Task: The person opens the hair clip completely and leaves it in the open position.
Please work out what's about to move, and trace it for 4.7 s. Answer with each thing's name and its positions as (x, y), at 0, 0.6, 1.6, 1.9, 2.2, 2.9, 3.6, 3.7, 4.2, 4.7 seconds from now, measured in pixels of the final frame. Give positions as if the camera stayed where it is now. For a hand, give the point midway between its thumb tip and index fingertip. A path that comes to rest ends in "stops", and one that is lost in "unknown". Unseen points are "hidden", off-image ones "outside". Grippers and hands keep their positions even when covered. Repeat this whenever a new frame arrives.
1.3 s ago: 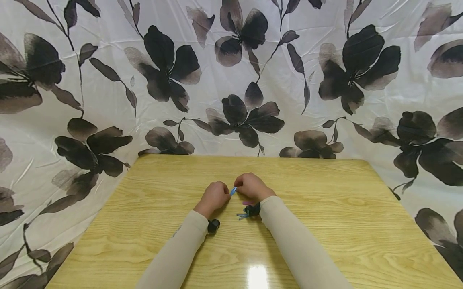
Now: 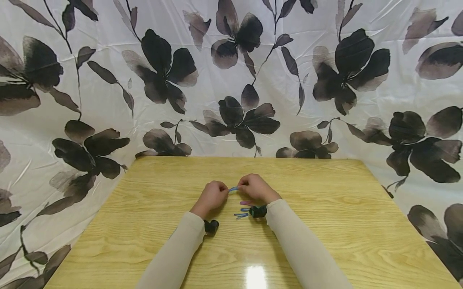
light blue hair clip: (234, 189) (235, 186) (240, 191) (241, 192) (241, 193) stops
right hand: (231, 188) (232, 187) (238, 191) (239, 192) stops

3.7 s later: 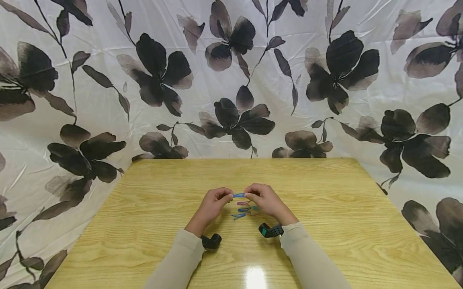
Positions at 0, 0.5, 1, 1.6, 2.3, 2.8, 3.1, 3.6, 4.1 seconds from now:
light blue hair clip: (239, 195) (238, 196) (238, 197) (237, 197) (233, 199) (231, 203) (230, 204) stops
left hand: (227, 194) (227, 194) (226, 195) (225, 196) (221, 198) (219, 201) (218, 204) stops
right hand: (237, 194) (236, 195) (235, 195) (234, 196) (230, 196) (229, 200) stops

